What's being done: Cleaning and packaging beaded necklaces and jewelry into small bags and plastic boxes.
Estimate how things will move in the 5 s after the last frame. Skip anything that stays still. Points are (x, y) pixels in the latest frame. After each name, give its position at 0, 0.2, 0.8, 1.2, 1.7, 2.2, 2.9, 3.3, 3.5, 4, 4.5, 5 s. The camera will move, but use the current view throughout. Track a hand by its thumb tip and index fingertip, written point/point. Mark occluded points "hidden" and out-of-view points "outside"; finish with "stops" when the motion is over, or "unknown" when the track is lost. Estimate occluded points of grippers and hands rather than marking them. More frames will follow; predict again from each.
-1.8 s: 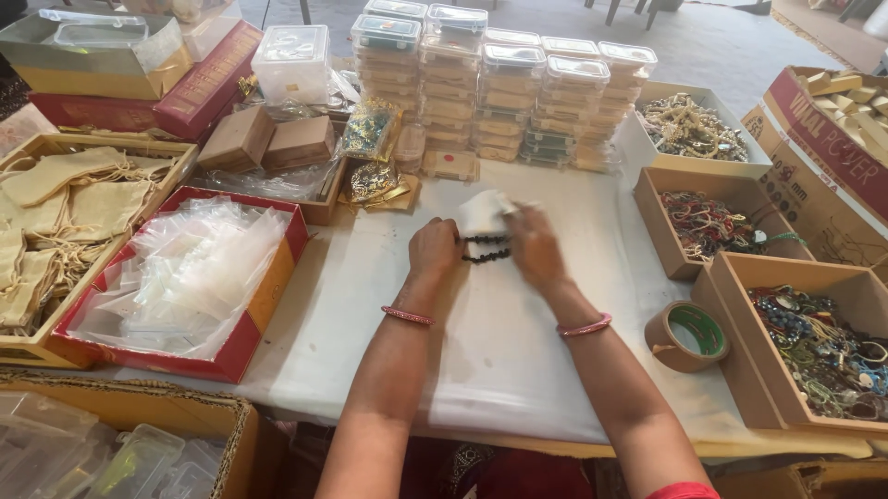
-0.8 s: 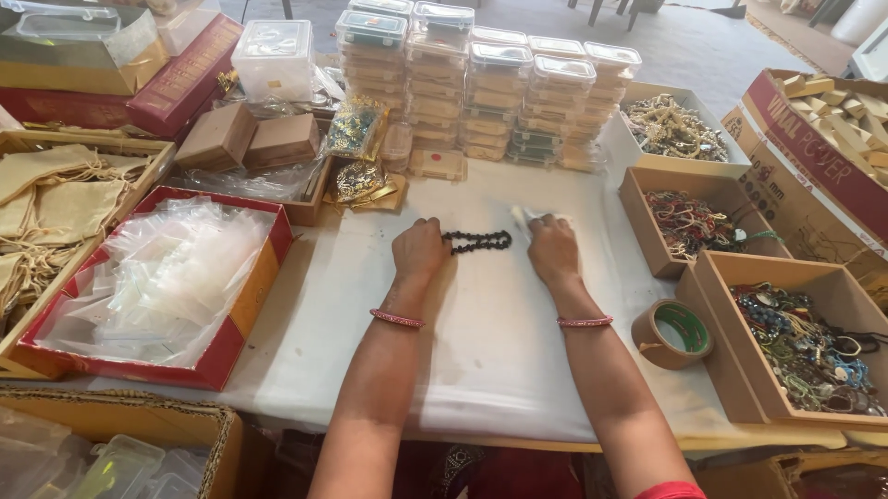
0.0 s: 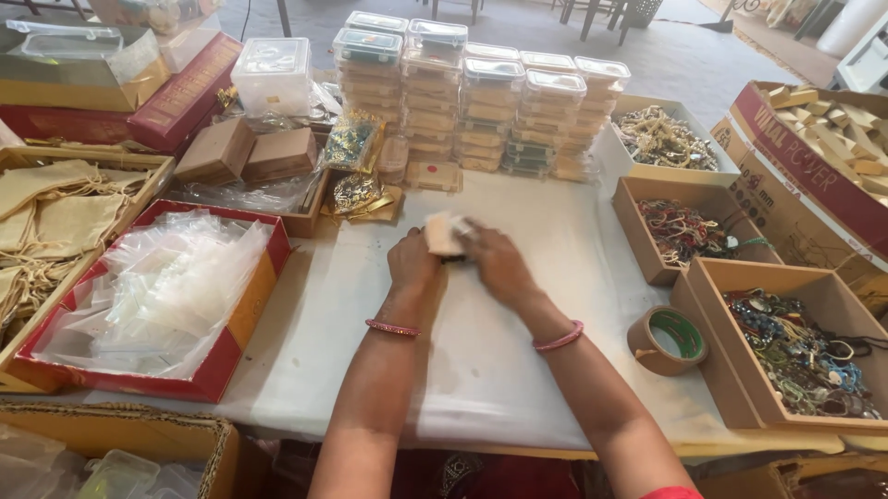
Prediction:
white wiping cloth: (447, 234) (467, 235) (488, 249) (459, 232) (483, 218) (523, 211) (468, 216) (533, 227) (460, 229) (468, 217) (495, 213) (496, 211)
right hand: (488, 242)/(471, 225) (486, 251)/(474, 242) (502, 248)/(496, 244) (465, 254)/(457, 237) (485, 247)/(476, 235) (520, 235)/(508, 217) (480, 250)/(459, 229) (521, 241)/(516, 227) (477, 252)/(466, 245) (491, 245)/(471, 220) (500, 240)/(487, 220) (507, 238)/(490, 220)

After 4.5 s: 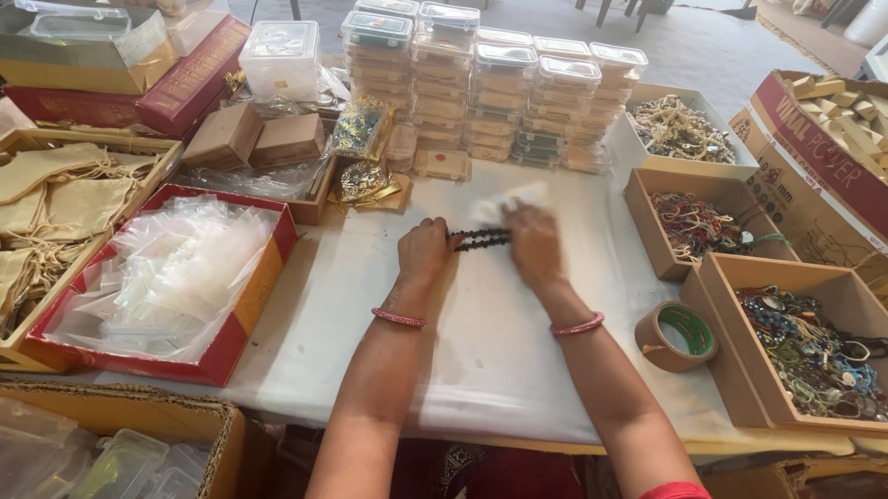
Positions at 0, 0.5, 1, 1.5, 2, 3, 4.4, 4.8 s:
dark beaded bracelet: (481, 238) (485, 237) (486, 237) (487, 240) (484, 240) (475, 236) (483, 237) (501, 233)
white wiping cloth: (509, 205) (510, 203) (528, 202) (531, 213) (524, 217) (528, 221) (564, 223) (549, 216)
left hand: (457, 238)/(443, 234) (454, 238)/(442, 230) (459, 238)/(444, 230) (455, 237)/(442, 231) (453, 239)/(441, 230) (448, 236)/(439, 226) (481, 214)/(480, 232) (500, 217)/(509, 223)
right hand: (514, 233)/(500, 213) (520, 232)/(504, 213) (531, 226)/(520, 208) (529, 233)/(517, 216) (527, 234)/(519, 225) (528, 236)/(523, 236) (489, 226)/(498, 220) (536, 227)/(554, 200)

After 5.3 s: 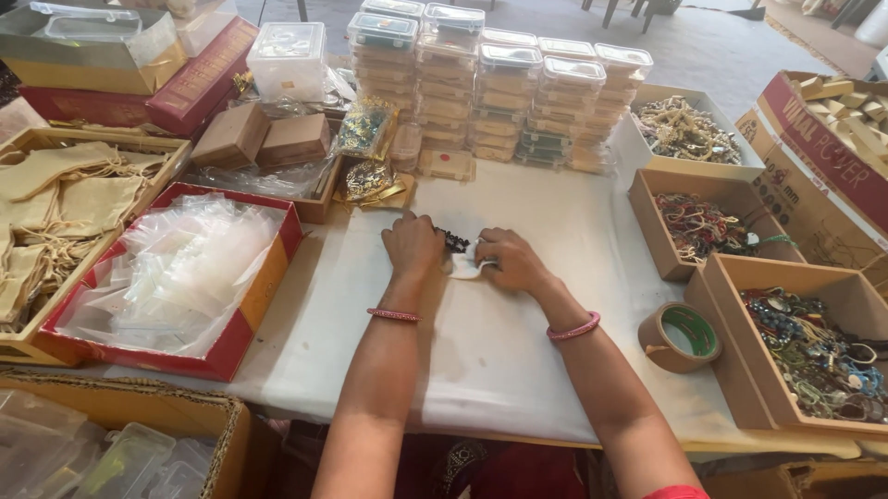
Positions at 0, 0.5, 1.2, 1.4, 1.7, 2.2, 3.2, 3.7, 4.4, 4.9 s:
dark beaded bracelet: (454, 241) (463, 245) (476, 249) (493, 247) hidden hidden (503, 244) (490, 242) stops
white wiping cloth: (469, 261) (472, 222) (494, 220) (528, 214) (474, 231) (489, 232) (531, 215) (509, 215) (527, 232) (521, 219)
left hand: (440, 233)/(430, 231) (458, 242)/(446, 239) (464, 248)/(455, 247) (465, 248)/(456, 249) (468, 247)/(456, 245) (468, 245)/(454, 239) (473, 241)/(454, 236) (467, 238)/(456, 236) stops
right hand: (488, 263)/(481, 254) (489, 243)/(470, 222) (497, 241)/(493, 229) (533, 230)/(530, 213) (484, 254)/(476, 240) (485, 254)/(472, 230) (535, 232)/(534, 214) (512, 234)/(510, 221) (530, 242)/(529, 238) (532, 239)/(518, 226)

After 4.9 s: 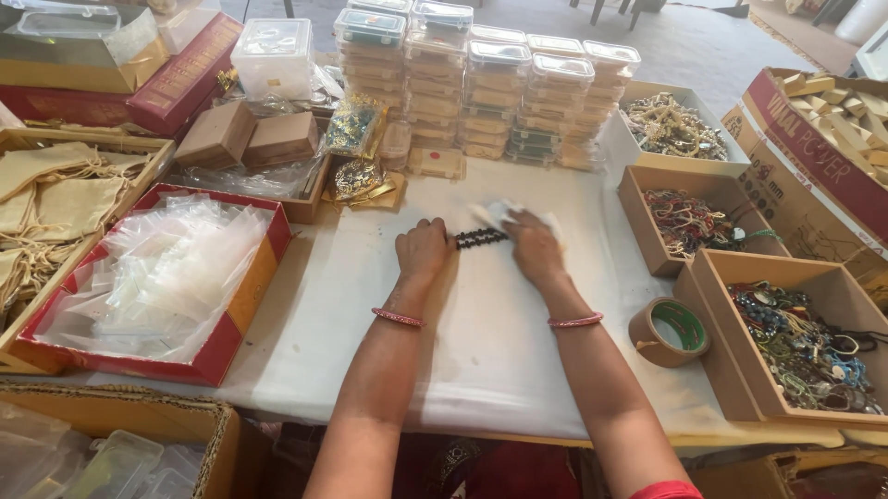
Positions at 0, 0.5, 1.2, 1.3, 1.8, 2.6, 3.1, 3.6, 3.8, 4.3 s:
dark beaded bracelet: (480, 237) (476, 237) (468, 246) (470, 242) (469, 244) (463, 232) (464, 229) (457, 225) (459, 226) (468, 226)
white wiping cloth: (508, 216) (588, 236) stops
left hand: (452, 239)/(441, 233) (465, 228)/(458, 225) (462, 220)/(465, 213) (464, 234)/(466, 218) (471, 226)/(471, 237) (466, 217)/(473, 209) (461, 231)/(466, 207) (460, 229)/(462, 207) (460, 225)/(465, 206) (470, 234)/(465, 218)
right hand: (519, 236)/(505, 223) (485, 247)/(478, 212) (470, 249)/(476, 233) (472, 248)/(476, 230) (483, 231)/(475, 220) (479, 236)/(476, 225) (479, 235)/(485, 227) (475, 235)/(472, 233) (470, 238)/(471, 235) (473, 238)/(485, 227)

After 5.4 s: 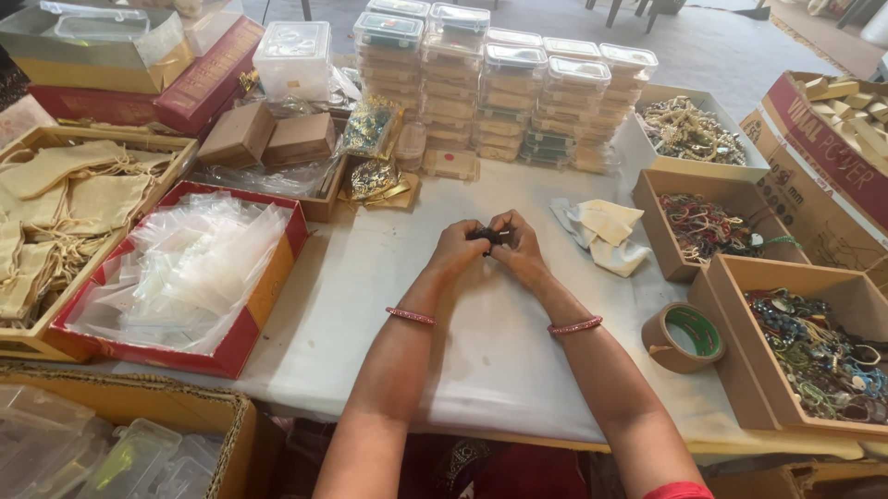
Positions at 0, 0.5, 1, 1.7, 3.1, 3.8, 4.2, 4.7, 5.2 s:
small clear zip bag: hidden hidden hidden hidden hidden hidden hidden (247, 193) (389, 186)
left hand: (485, 244)/(484, 241) (494, 246)/(492, 241) (491, 244)/(487, 235) (491, 243)/(492, 234) (493, 240)/(497, 231) (439, 208)/(433, 196) (277, 214)/(253, 204) (241, 195)/(247, 190) (383, 183)/(384, 177)
right hand: (490, 248)/(497, 229) (495, 247)/(505, 233) (495, 245)/(505, 234) (502, 246)/(511, 234) (497, 249)/(499, 225) (483, 251)/(483, 235) stops

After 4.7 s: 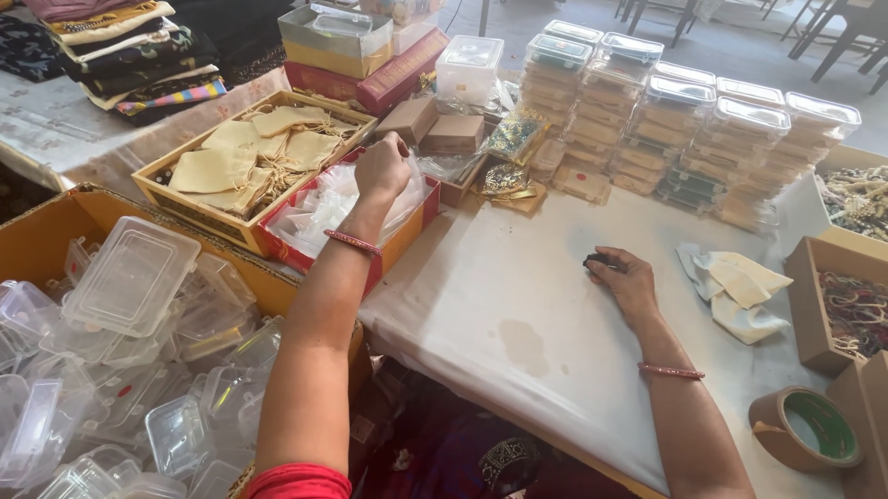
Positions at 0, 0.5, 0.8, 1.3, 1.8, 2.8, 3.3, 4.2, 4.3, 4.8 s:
dark beaded bracelet: (601, 262) (601, 263) (619, 259) (604, 262) (603, 262) (586, 265) (618, 252) (589, 241) (591, 244) (601, 270)
small clear zip bag: (405, 158) (522, 178) (581, 227) (588, 237) (599, 243) (584, 259) (586, 255) (589, 239) (592, 242) (612, 255)
left hand: (400, 158)/(405, 155) (518, 174)/(520, 169) (582, 231)/(594, 214) (591, 234)/(585, 217) (592, 242)/(600, 219) (575, 266)/(610, 236) (588, 272)/(598, 243) (602, 259)/(610, 232) (601, 258)/(614, 235) (604, 262)/(607, 254)
right hand: (592, 264)/(595, 249) (592, 265)/(595, 250) (606, 264)/(613, 249) (597, 271)/(601, 254) (595, 271)/(599, 256) (583, 288)/(580, 279) (595, 267)/(600, 254) (605, 263)/(625, 243) (611, 257)/(631, 235) (629, 249)/(627, 244)

